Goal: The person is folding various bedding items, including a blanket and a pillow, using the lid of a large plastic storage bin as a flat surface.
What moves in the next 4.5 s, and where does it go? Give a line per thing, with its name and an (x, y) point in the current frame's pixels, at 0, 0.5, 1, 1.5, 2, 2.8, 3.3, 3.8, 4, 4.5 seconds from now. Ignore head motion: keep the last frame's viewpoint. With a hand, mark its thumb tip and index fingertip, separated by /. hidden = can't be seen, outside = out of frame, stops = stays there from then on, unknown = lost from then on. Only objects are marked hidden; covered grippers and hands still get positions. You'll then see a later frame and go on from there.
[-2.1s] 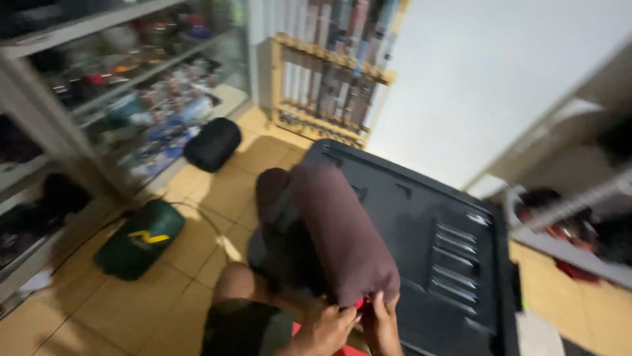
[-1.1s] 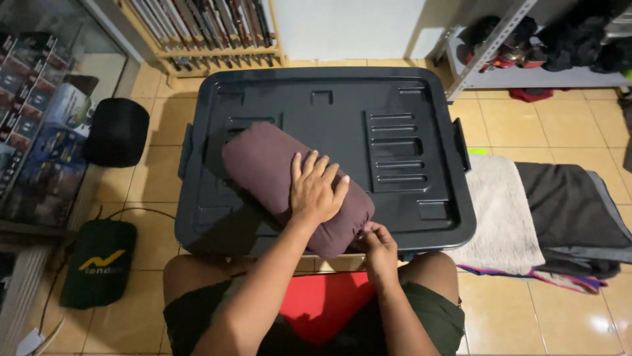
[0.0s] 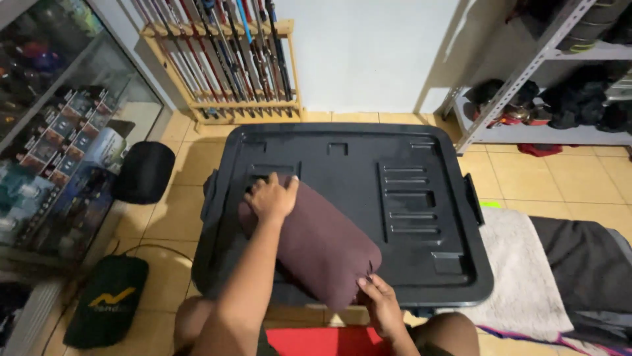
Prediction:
maroon stuff sack with red sleeping bag: (312, 242) (285, 245) (278, 255) (275, 248) (288, 249) (285, 254) (287, 255) (282, 258) (279, 257) (276, 260)
left hand: (294, 179)/(273, 181) (349, 267)/(335, 242) (360, 277)/(348, 251) (359, 286)/(367, 272) (364, 292)/(374, 287) (366, 304)/(372, 286) (376, 299)/(373, 294) (377, 298)/(368, 290) (382, 290)/(372, 286) (344, 257)/(331, 237)
right hand: (363, 282)/(358, 281) (348, 288)/(351, 287) (378, 297)/(382, 278) (420, 295)/(419, 264) (370, 290)/(371, 279) (364, 291)/(367, 289) (390, 295)/(396, 287) (510, 321)/(512, 316) (497, 325)/(496, 316) (350, 306)/(364, 291)

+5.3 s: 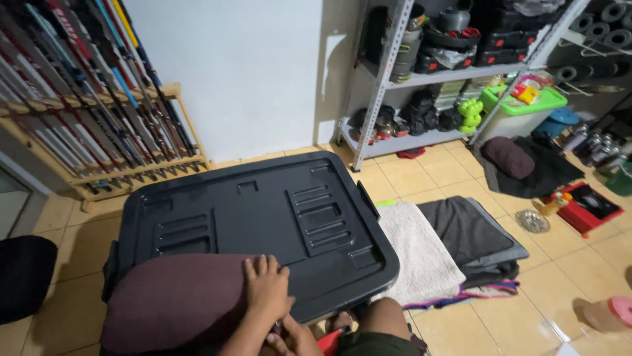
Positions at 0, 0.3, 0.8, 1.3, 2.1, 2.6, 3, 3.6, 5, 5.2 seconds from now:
maroon stuff sack with red sleeping bag: (188, 304) (185, 300) (183, 302) (180, 307) (199, 315) (214, 312) (217, 311) (216, 309) (221, 312) (227, 311)
left hand: (285, 291)/(278, 272) (282, 267)/(279, 266) (270, 257)/(269, 254) (263, 257)/(262, 257) (93, 299)/(103, 305) (112, 329)/(119, 327) (113, 332)/(123, 332) (106, 334)/(119, 336) (112, 331)/(119, 337) (114, 332)/(119, 338)
right hand: (272, 338)/(269, 320) (279, 335)/(275, 338) unknown

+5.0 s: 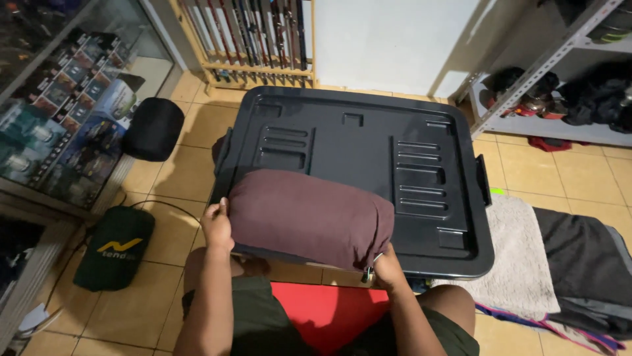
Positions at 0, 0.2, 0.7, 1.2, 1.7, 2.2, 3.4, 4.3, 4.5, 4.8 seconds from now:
maroon stuff sack with red sleeping bag: (309, 220) (314, 222) (328, 224) (333, 225) (359, 230) (363, 231) (351, 225) (358, 230) stops
left hand: (224, 197)/(228, 203) (225, 198)/(227, 204) (241, 192)/(241, 195) (245, 195)/(249, 201) (279, 226)/(272, 220) (311, 239)/(285, 216) (297, 215)/(294, 215) (292, 210)/(292, 212) (273, 213)/(272, 212) (314, 217)/(309, 214)
right hand: (360, 246)/(366, 238) (373, 251)/(374, 245) (394, 249)/(389, 247) (392, 249)/(387, 245) (421, 251)/(416, 247) (422, 251)/(418, 247) (347, 245)/(351, 240) (300, 205)/(303, 204) (333, 222)/(332, 220) (367, 247)/(363, 243)

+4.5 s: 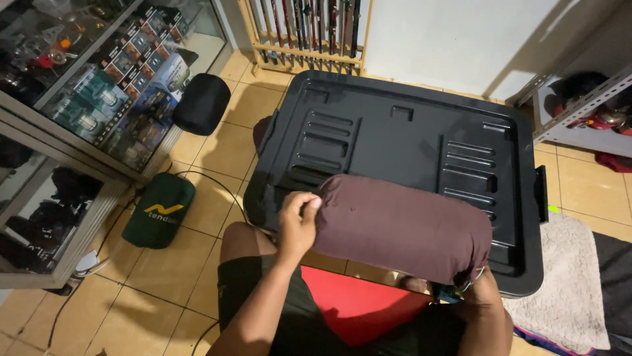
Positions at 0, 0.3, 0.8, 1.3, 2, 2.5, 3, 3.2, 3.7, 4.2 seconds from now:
maroon stuff sack with red sleeping bag: (402, 230) (405, 229) (398, 228) (401, 226) (391, 223) (384, 224) (383, 220) (381, 222) (390, 223) (400, 207)
left hand: (319, 201)/(318, 201) (360, 212)/(355, 208) (269, 203)/(273, 205) (262, 210)/(256, 204) (306, 188)/(306, 195) (295, 187)/(298, 199) (299, 196)/(302, 201) (292, 190)/(293, 196) (302, 199)/(312, 197) (325, 205)/(321, 195)
right hand: (375, 219)/(373, 217) (406, 250)/(401, 245) (445, 292)/(437, 285) (443, 267)/(436, 263) (456, 260)/(453, 263) (455, 263)/(455, 266) (454, 261)/(452, 261) (454, 256)/(449, 261) (474, 240)/(456, 245) (472, 252)/(471, 244)

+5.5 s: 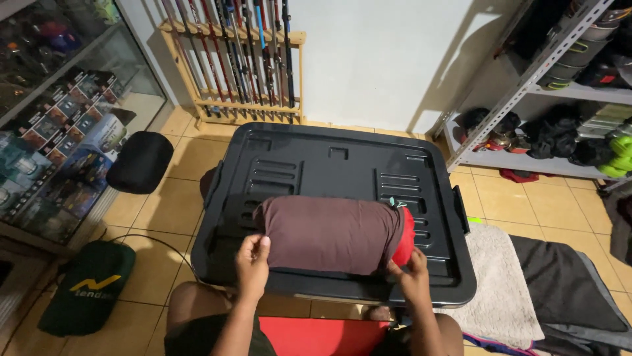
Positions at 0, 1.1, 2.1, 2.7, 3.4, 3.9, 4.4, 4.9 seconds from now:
maroon stuff sack with red sleeping bag: (334, 235) (333, 270) (335, 251) (341, 251) (333, 248) (330, 247) (334, 250) (334, 242)
left hand: (264, 242)/(264, 236) (233, 237)/(235, 243) (248, 244)/(249, 246) (263, 237)/(271, 243) (251, 234)/(248, 236) (264, 256)/(263, 255) (260, 237)/(258, 240) (262, 246)/(266, 251)
right hand: (389, 264)/(401, 246) (422, 263)/(417, 267) (409, 265)/(404, 267) (424, 246)/(414, 253) (418, 260)/(418, 272) (401, 278)/(399, 267) (415, 247)/(407, 257) (408, 271)/(404, 262)

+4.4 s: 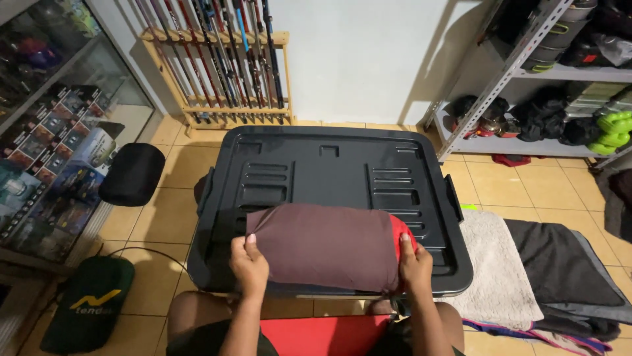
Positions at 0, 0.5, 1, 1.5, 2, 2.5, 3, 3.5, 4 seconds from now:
maroon stuff sack with red sleeping bag: (326, 247) (326, 239) (322, 252) (316, 257) (323, 252) (319, 242) (325, 238) (325, 248) (320, 244)
left hand: (250, 239)/(249, 242) (254, 248)/(258, 253) (245, 231)/(248, 242) (237, 234)/(239, 245) (248, 251)/(253, 254) (236, 226)/(236, 234) (260, 254)/(258, 262) (249, 240)/(251, 246) (250, 254)/(255, 248)
right hand: (406, 238)/(400, 249) (401, 262)/(397, 254) (402, 248)/(394, 255) (399, 247)/(395, 261) (405, 255)/(400, 251) (403, 230)/(401, 243) (394, 259)/(397, 245) (397, 244)/(398, 250) (381, 273)/(389, 245)

